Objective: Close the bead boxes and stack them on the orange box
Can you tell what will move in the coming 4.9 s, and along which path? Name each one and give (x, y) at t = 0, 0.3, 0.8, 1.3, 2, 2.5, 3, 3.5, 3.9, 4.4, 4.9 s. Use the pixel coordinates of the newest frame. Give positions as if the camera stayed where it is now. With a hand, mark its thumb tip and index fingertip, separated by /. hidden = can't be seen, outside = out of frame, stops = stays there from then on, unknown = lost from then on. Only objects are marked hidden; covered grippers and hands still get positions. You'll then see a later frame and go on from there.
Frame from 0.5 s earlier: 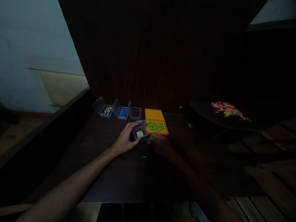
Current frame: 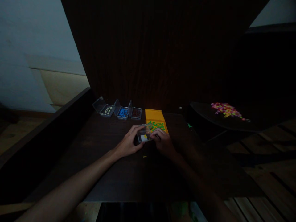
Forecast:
clear box of yellow beads: (144, 136) (146, 138) (144, 135) (143, 134) (143, 135) (144, 137) (145, 141) (147, 140) (144, 134) (113, 119) (90, 121)
left hand: (144, 142)/(146, 127) (145, 145)/(149, 129) (143, 142)/(145, 127) (142, 141)/(144, 126) (142, 141)/(144, 126) (143, 143)/(146, 128) (146, 148)/(150, 132) (146, 147)/(149, 131) (143, 139)/(144, 125) (116, 123)/(109, 114) (95, 123)/(88, 117)
right hand: (152, 134)/(151, 139) (150, 136)/(147, 138) (157, 138)/(156, 139) (152, 152)/(154, 152) (145, 159)/(145, 159) (149, 144)/(149, 145) (149, 142)/(149, 144) (153, 136)/(151, 137) (156, 133)/(154, 136) (154, 137)/(152, 138) (152, 139)/(150, 140)

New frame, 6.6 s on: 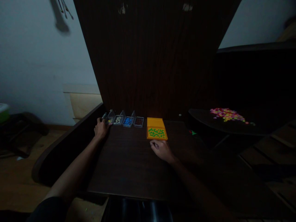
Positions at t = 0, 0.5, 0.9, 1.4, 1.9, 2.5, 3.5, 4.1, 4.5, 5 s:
orange box of green beads: (156, 132) (156, 132) (156, 132) (156, 132) (156, 134) (156, 134) (155, 133) (155, 131) (156, 127) (158, 124)
left hand: (111, 124)/(107, 121) (118, 126)/(116, 122) (152, 141)/(148, 131) (150, 139)/(148, 129) (150, 141)/(147, 128) (149, 140)/(143, 124) (149, 141)/(148, 130) (146, 137)/(146, 129) (143, 133)/(143, 126) (141, 131)/(141, 128)
right hand: (152, 144)/(150, 146) (162, 133)/(160, 134) (167, 125)/(166, 125) (164, 126)/(165, 124) unknown

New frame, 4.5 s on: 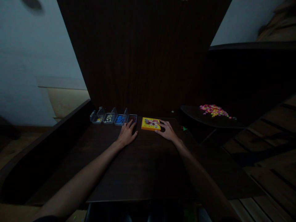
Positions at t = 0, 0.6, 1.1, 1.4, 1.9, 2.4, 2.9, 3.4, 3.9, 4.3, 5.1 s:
orange box of green beads: (151, 124) (152, 121) (157, 120) stops
clear box of dark red beads: (132, 119) (134, 122) (137, 125) (141, 128) (141, 130) stops
left hand: (137, 132)/(136, 124) (135, 129)/(134, 126) (136, 131)/(135, 131) (137, 134)/(137, 133) (138, 135)/(139, 130) (136, 135)/(131, 118) (137, 136)/(133, 119) (136, 136)/(135, 122) (138, 137)/(141, 127) stops
right hand: (156, 131)/(156, 123) (157, 127)/(158, 120) (163, 126)/(164, 120) (164, 126)/(165, 120) (164, 126)/(165, 119) (148, 134)/(152, 117) (145, 135)/(151, 117) (146, 135)/(146, 122) (145, 137)/(144, 131) (143, 138)/(141, 129) (144, 137)/(140, 129)

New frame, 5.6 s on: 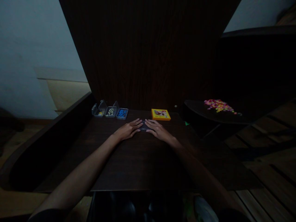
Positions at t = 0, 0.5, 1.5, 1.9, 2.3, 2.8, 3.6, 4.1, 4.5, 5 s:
clear box of dark red beads: (143, 126) (144, 126) (145, 123) (160, 113) (161, 111) stops
clear box of blue beads: (122, 113) (122, 113) (122, 113) (122, 113) (122, 112) (126, 114) (134, 120) (137, 123) stops
left hand: (140, 131)/(144, 124) (140, 131)/(144, 125) (138, 129)/(140, 118) (127, 119)/(127, 114) (126, 118)/(126, 117) (128, 119)/(126, 120) (133, 123)/(128, 124) (134, 126)/(130, 125) (136, 128)/(132, 115) (135, 129)/(132, 111)

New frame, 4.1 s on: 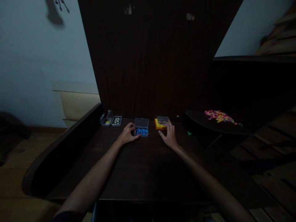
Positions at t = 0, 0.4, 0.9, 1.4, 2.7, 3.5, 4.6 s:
left hand: (139, 135)/(135, 133) (141, 136)/(137, 124) (140, 137)/(137, 120) (141, 137)/(140, 129) (142, 138)/(145, 130) stops
right hand: (160, 130)/(162, 124) (151, 138)/(154, 125) (149, 138)/(154, 122) (149, 138)/(150, 123) (148, 139)/(146, 128) (149, 137)/(145, 130) (149, 137)/(144, 130)

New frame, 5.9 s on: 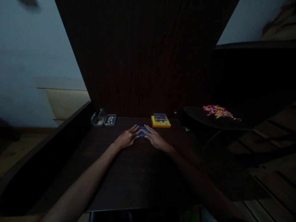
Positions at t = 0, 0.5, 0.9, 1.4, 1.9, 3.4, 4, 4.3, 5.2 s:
clear box of blue beads: (143, 131) (142, 132) (141, 132) (141, 132) (141, 132) (161, 115) stops
clear box of white beads: (110, 120) (110, 120) (110, 120) (110, 120) (110, 120) (111, 120) (113, 120) (118, 121) (139, 133)
left hand: (138, 137)/(143, 131) (139, 138)/(141, 127) (136, 138)/(139, 127) (137, 137)/(138, 127) (137, 137)/(135, 124) (121, 128)/(121, 124) (121, 128)/(120, 124) (121, 128)/(121, 123) (135, 138)/(139, 132)
right hand: (145, 137)/(140, 130) (145, 138)/(144, 124) (145, 137)/(145, 125) (145, 137)/(145, 126) (144, 138)/(145, 126) (164, 119)/(165, 112) (164, 118)/(164, 112) (164, 120)/(166, 111) (144, 139)/(152, 121)

